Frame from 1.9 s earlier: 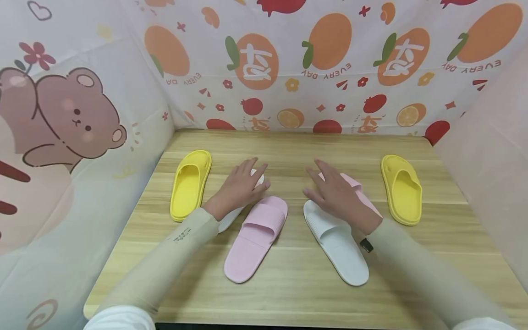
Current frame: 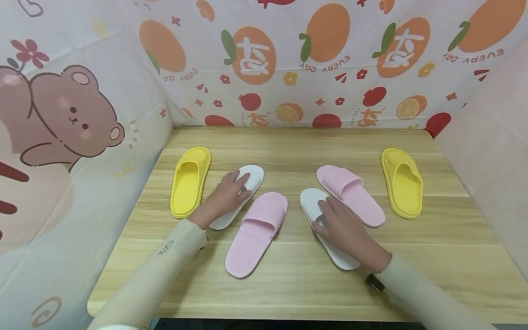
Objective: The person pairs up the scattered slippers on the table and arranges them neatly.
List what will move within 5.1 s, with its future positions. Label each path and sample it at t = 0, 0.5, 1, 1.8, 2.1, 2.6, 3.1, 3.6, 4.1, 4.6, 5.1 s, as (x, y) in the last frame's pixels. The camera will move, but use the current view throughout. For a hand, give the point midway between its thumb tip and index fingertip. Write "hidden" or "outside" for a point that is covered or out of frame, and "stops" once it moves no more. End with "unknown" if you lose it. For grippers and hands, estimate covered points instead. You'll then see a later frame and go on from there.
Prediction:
white slipper: (237, 197) (244, 192) (254, 182) (267, 169) (271, 165) (276, 161) (281, 156) (284, 152) stops
white slipper: (329, 228) (318, 215) (311, 202) (308, 186) (307, 178) (308, 166) (307, 157) (308, 153) (309, 151) stops
left hand: (235, 183) (243, 176) (252, 167) (263, 155) (265, 151) (269, 146) (273, 141) (276, 139) (279, 137) (274, 126) (270, 133)
right hand: (305, 215) (295, 204) (289, 191) (287, 173) (287, 165) (288, 153) (289, 145) (289, 141) (291, 138) (293, 130) (305, 141)

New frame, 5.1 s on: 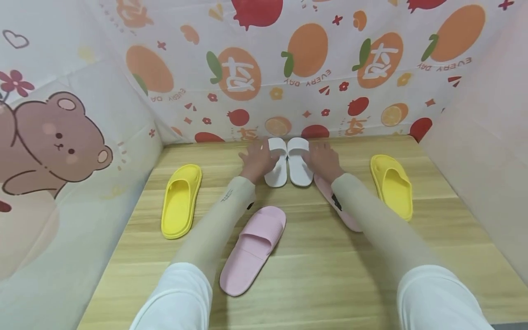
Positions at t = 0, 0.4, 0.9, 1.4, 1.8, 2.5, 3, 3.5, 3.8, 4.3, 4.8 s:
pink slipper: (253, 249) (253, 249) (253, 249) (253, 249) (255, 249) (250, 247) (245, 242) (243, 235) (241, 232) (236, 232) (232, 231)
pink slipper: (339, 202) (339, 202) (339, 202) (339, 202) (341, 200) (343, 204) (341, 211) (337, 216) (332, 223) (308, 235) (277, 236)
left hand: (258, 145) (265, 160) (270, 191) (264, 216) (256, 228) (247, 229) (240, 221) (233, 215) (230, 213) (225, 213) (221, 212)
right hand: (294, 152) (301, 160) (312, 180) (319, 184) (320, 188) (318, 191) (317, 196) (316, 200) (311, 208) (290, 219) (263, 218)

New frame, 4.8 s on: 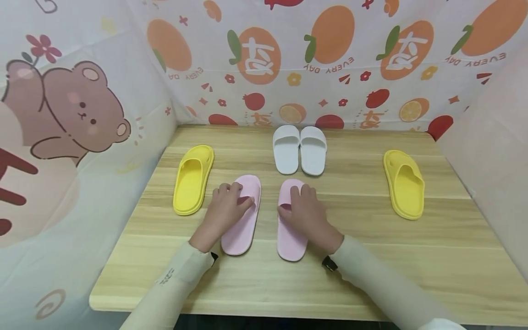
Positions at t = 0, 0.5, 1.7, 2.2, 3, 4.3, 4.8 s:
pink slipper: (242, 214) (237, 211) (229, 200) (228, 189) (229, 177) (230, 157) (231, 154)
pink slipper: (292, 220) (275, 215) (259, 202) (256, 191) (254, 178) (254, 160) (255, 155)
left hand: (232, 195) (227, 192) (221, 183) (219, 173) (218, 159) (222, 142) (223, 137)
right hand: (273, 204) (254, 199) (240, 186) (237, 175) (233, 163) (236, 147) (237, 142)

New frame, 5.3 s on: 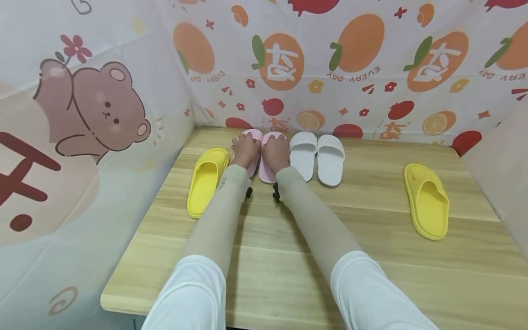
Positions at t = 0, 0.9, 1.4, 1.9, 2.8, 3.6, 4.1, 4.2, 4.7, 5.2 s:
yellow slipper: (207, 182) (207, 182) (207, 182) (207, 182) (207, 182) (210, 185) (210, 187) (210, 189) (212, 201) (216, 211)
yellow slipper: (427, 201) (427, 201) (427, 201) (427, 201) (427, 201) (431, 203) (429, 203) (429, 205) (425, 211) (416, 222)
left hand: (242, 138) (241, 135) (242, 130) (228, 130) (209, 147) (203, 162) (202, 167) (203, 168) (204, 180) (208, 189)
right hand: (255, 142) (255, 142) (255, 133) (283, 130) (360, 149) (412, 180) (411, 182) (410, 182) (404, 189) (392, 199)

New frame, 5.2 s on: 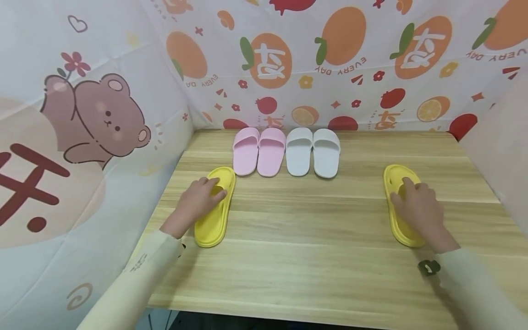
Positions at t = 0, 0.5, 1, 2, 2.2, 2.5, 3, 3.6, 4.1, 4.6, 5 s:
yellow slipper: (214, 206) (219, 213) (228, 220) (258, 229) (265, 228) (277, 227) (302, 228) (314, 231) (324, 230) (340, 224) (351, 218)
yellow slipper: (406, 205) (398, 214) (386, 222) (363, 233) (359, 233) (355, 234) (354, 232) (350, 231) (360, 230) (374, 226) (386, 220)
left hand: (207, 186) (213, 193) (222, 199) (253, 208) (261, 207) (275, 209) (300, 212) (313, 213) (325, 217) (342, 208) (351, 197)
right hand: (386, 187) (377, 194) (366, 202) (342, 213) (337, 214) (332, 214) (331, 214) (331, 213) (343, 212) (359, 207) (371, 201)

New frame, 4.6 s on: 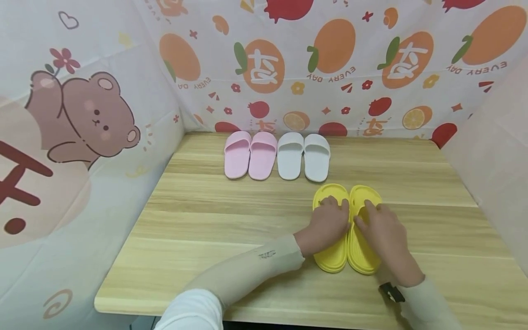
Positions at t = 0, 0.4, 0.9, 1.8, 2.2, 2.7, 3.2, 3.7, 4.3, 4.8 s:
yellow slipper: (331, 227) (341, 222) (345, 215) (348, 206) (348, 201) (348, 189) (348, 181) (348, 174) (346, 166) (345, 163)
yellow slipper: (365, 229) (376, 223) (379, 217) (380, 208) (380, 203) (380, 191) (379, 184) (377, 176) (375, 168) (373, 163)
left hand: (333, 212) (341, 200) (346, 195) (351, 187) (350, 181) (349, 171) (345, 163) (344, 156) (344, 148) (343, 145)
right hand: (349, 211) (360, 205) (364, 199) (363, 190) (364, 184) (363, 174) (362, 167) (359, 162) (357, 157) (357, 150)

